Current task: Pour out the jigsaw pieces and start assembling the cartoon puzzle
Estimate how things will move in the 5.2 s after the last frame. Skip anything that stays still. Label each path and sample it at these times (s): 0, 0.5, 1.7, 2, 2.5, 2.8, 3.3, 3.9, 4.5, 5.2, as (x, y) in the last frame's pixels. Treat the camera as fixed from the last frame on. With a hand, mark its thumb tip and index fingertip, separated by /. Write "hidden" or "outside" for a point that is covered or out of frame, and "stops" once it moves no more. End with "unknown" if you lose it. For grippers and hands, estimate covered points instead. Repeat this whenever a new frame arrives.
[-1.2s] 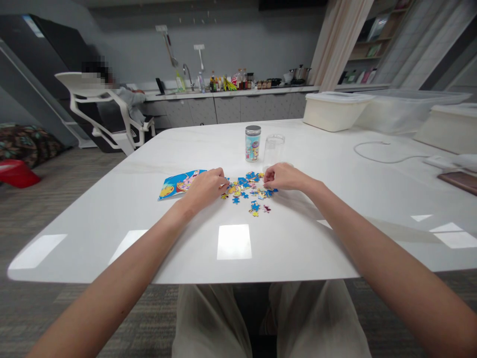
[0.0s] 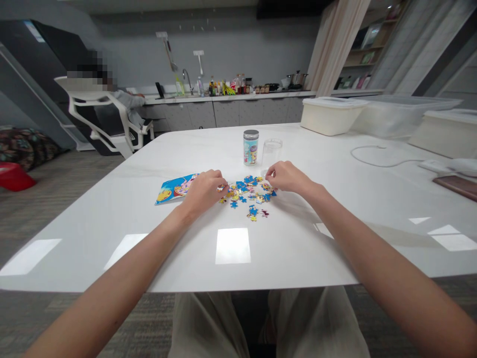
left hand: (226, 185)/(224, 191) (227, 186)/(228, 190) (240, 189)/(238, 191) (225, 182)/(223, 187) (223, 186)/(226, 188) (224, 182)/(219, 188) (234, 187)/(238, 187) (223, 184)/(222, 189) (232, 195)/(235, 196) (243, 205)/(243, 203)
right hand: (271, 180)/(267, 183) (271, 187)/(268, 186) (242, 186)/(242, 189) (270, 183)/(269, 186) (273, 192)/(272, 191) (273, 192)/(274, 192) (240, 187)/(245, 188) (258, 188)/(258, 188) (260, 195)/(259, 196) (262, 196)/(260, 194)

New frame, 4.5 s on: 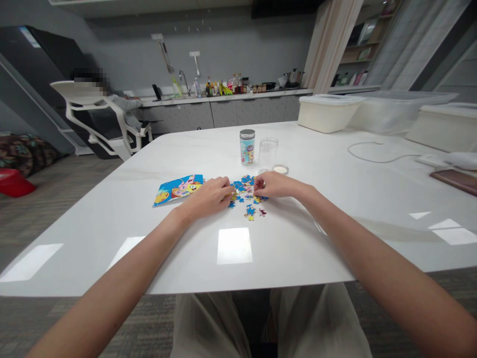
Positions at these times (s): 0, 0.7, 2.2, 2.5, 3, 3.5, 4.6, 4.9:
left hand: (230, 195)/(233, 196) (241, 205)/(241, 203) (234, 192)/(233, 198) (233, 191)/(232, 197) (232, 190)/(233, 193) stops

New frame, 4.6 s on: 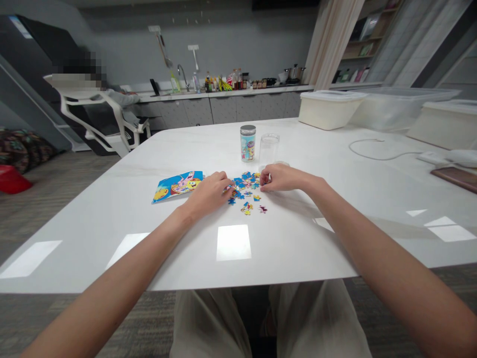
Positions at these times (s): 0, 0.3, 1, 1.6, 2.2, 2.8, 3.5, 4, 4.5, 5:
pile of colorful jigsaw pieces: (247, 188) (248, 188) (248, 188) (248, 188) (245, 188) (244, 188) (244, 188) (246, 188) (242, 190) (248, 198)
clear plastic jar: (269, 149) (269, 149) (269, 149) (269, 149) (269, 149) (269, 149) (284, 152) (303, 150) stops
left hand: (232, 188)/(233, 190) (232, 188)/(232, 190) (232, 188)/(232, 190) (232, 188)/(232, 189) (226, 185)/(228, 187) (205, 186)/(209, 186) (207, 185)/(208, 186) (214, 189)/(218, 191) (223, 191)/(228, 185) (242, 200)/(244, 185)
right hand: (262, 190)/(263, 188) (264, 191)/(262, 190) (267, 186)/(259, 185) (265, 187)/(262, 187) (262, 190)/(257, 191) (264, 156)/(261, 149) (274, 156)/(287, 143) (288, 152)/(321, 134) (252, 175)/(265, 165) (236, 180)/(235, 174)

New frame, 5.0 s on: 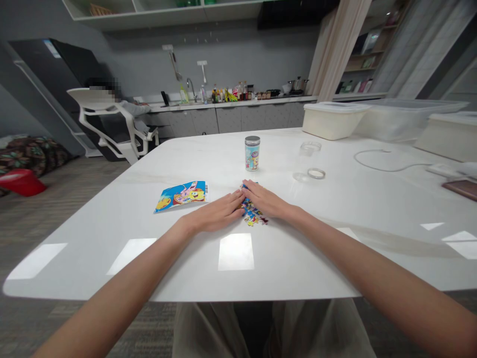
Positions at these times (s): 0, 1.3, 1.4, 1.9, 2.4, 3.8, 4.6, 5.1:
left hand: (246, 210)/(249, 195) (242, 222)/(241, 189) (234, 225)/(232, 187) (237, 210)/(235, 192) (239, 207)/(240, 192) (235, 212)/(239, 214) (235, 215)/(243, 217) (236, 212)/(241, 213)
right hand: (241, 190)/(240, 183) (247, 212)/(240, 187) (253, 225)/(240, 190) (244, 213)/(240, 186) (243, 197)/(234, 193) (247, 196)/(241, 200) (252, 221)/(242, 205) (255, 217)/(248, 210)

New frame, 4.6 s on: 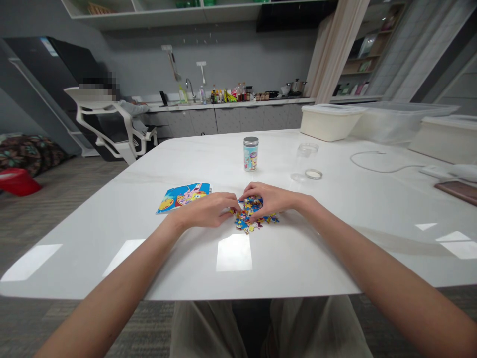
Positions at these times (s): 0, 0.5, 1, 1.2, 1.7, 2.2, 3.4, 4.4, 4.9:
left hand: (233, 214)/(241, 217) (234, 212)/(239, 213) (240, 226)/(242, 214) (243, 224)/(245, 214) (239, 225)/(239, 213) (236, 214)/(235, 215) (232, 209)/(235, 209) stops
right hand: (250, 221)/(240, 205) (253, 217)/(246, 210) (259, 210)/(248, 211) (255, 213)/(248, 211) (256, 215)/(250, 210) (248, 219)/(249, 212) (249, 204)/(245, 203) (254, 197)/(245, 200) (255, 194)/(246, 197)

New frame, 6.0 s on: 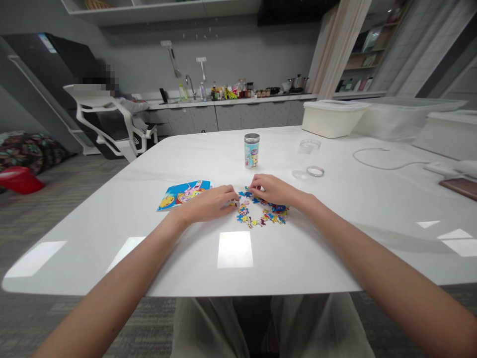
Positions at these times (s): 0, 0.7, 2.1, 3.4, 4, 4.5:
left hand: (234, 206)/(238, 205) (239, 200)/(236, 199) (249, 193)/(222, 185) (251, 220)/(227, 213) (247, 209)/(223, 211) (244, 204)/(229, 204)
right hand: (249, 192)/(249, 196) (254, 187)/(249, 188) (264, 180)/(263, 183) (263, 210)/(262, 192) (260, 206)/(265, 192) (260, 208)/(273, 194)

